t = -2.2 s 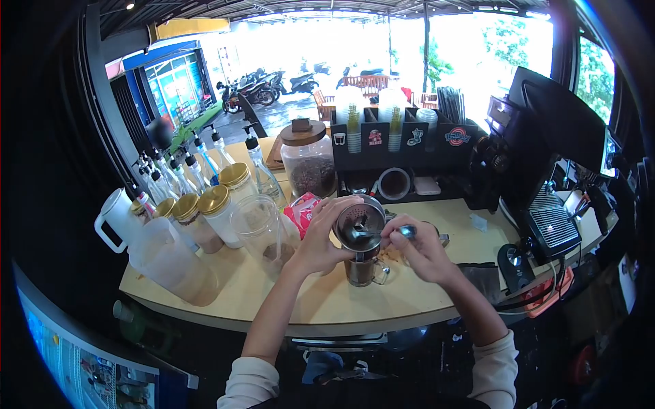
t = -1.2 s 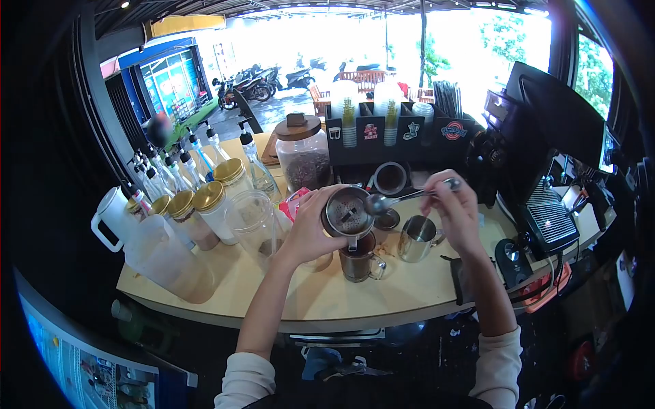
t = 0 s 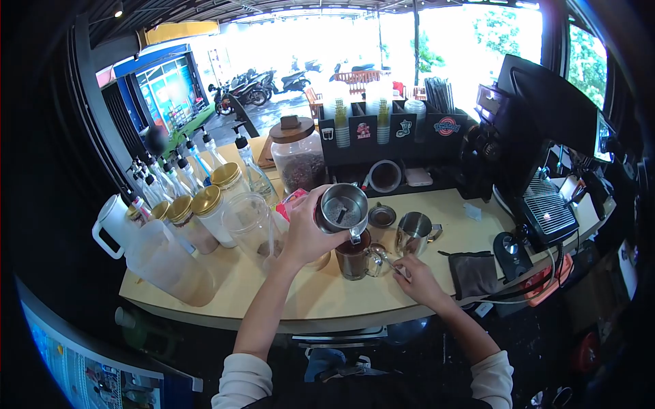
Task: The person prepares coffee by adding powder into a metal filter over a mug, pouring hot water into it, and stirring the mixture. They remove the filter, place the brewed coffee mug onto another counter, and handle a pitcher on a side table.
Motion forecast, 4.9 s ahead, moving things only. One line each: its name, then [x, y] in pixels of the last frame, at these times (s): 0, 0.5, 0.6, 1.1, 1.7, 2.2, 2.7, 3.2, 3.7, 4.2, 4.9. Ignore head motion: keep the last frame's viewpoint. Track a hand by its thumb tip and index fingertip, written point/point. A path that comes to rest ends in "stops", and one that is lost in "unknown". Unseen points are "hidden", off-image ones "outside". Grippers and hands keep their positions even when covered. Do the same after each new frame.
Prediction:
stainless steel pitcher: [413, 234] [413, 234] [413, 235] [414, 227] [394, 197] [390, 192] [388, 187] [384, 179] [368, 174] [380, 170] [419, 228]
right hand: [399, 276]/[398, 267] [438, 230]/[437, 229] [436, 231]/[434, 235] [435, 218]/[441, 223] [409, 184]/[422, 187] [398, 179]/[414, 179] [393, 176]/[411, 175] [386, 165]/[405, 164] [371, 160]/[388, 157] [391, 156]/[408, 159] [438, 215]/[446, 219]

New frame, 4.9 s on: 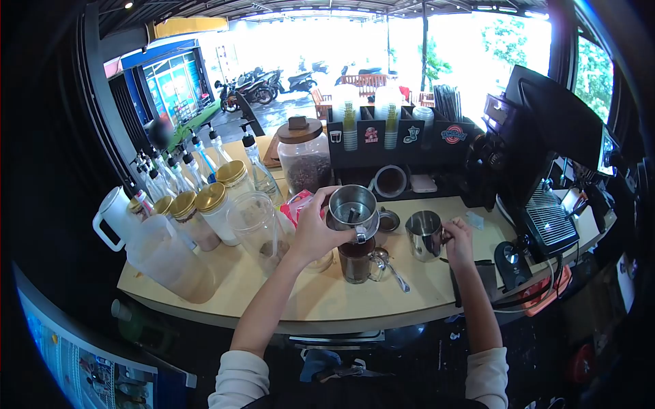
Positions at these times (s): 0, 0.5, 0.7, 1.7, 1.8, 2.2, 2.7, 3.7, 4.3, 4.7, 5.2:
metal coffee drip filter: [352, 211] [351, 209] [351, 208] [353, 208] [352, 205] [354, 211] [384, 191] [386, 214] stops
left hand: [358, 232]/[342, 190] [354, 229]/[340, 188] [355, 229]/[340, 187] [361, 229]/[337, 177] [361, 229]/[339, 177] [364, 230]/[342, 182] [385, 199]/[382, 160] [380, 225]/[385, 189] [352, 214]/[339, 183] [335, 258]/[333, 239] [334, 265]/[332, 245]
right hand: [442, 222]/[450, 226] [444, 237]/[448, 243] [445, 238]/[446, 245] stops

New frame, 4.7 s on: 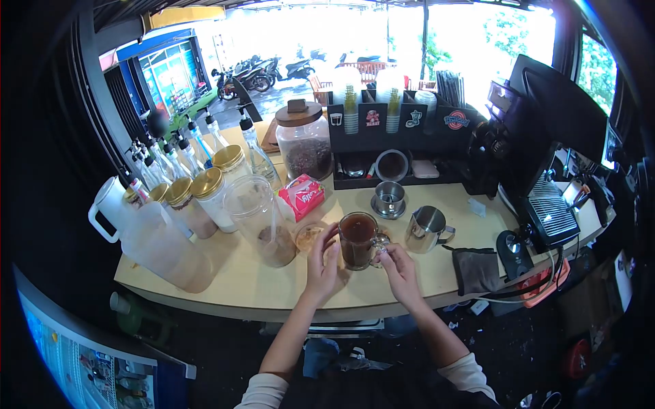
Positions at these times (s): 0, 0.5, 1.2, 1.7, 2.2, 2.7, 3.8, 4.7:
glass mug of coffee: [358, 240] [358, 240] [401, 271] [487, 349] [555, 378] [587, 354] [612, 251] [591, 201]
left hand: [336, 244]/[333, 223] [335, 250]/[333, 230] [355, 264]/[356, 239] [466, 353]/[479, 317] [548, 368]/[557, 351] [583, 337]/[588, 327] [605, 243]/[604, 234] [589, 200]/[583, 190]
right hand: [380, 255]/[379, 254] [375, 245]/[374, 254] [419, 282]/[416, 293] [497, 364]/[490, 372] [555, 391]/[550, 397] [588, 365]/[585, 370] [617, 255]/[617, 258] [597, 200]/[598, 204]

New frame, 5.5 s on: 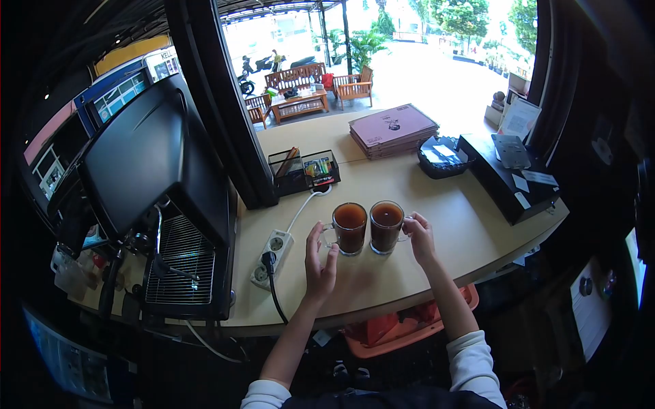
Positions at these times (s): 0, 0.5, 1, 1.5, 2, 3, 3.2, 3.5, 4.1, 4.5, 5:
left hand: [335, 246]/[319, 223] [327, 309]/[315, 286] [317, 392]/[309, 384] outside outside outside outside unknown
right hand: [404, 218]/[408, 225] [414, 282]/[418, 276] [385, 392]/[389, 390] [385, 389]/[389, 388] outside/[333, 406] outside outside outside unknown

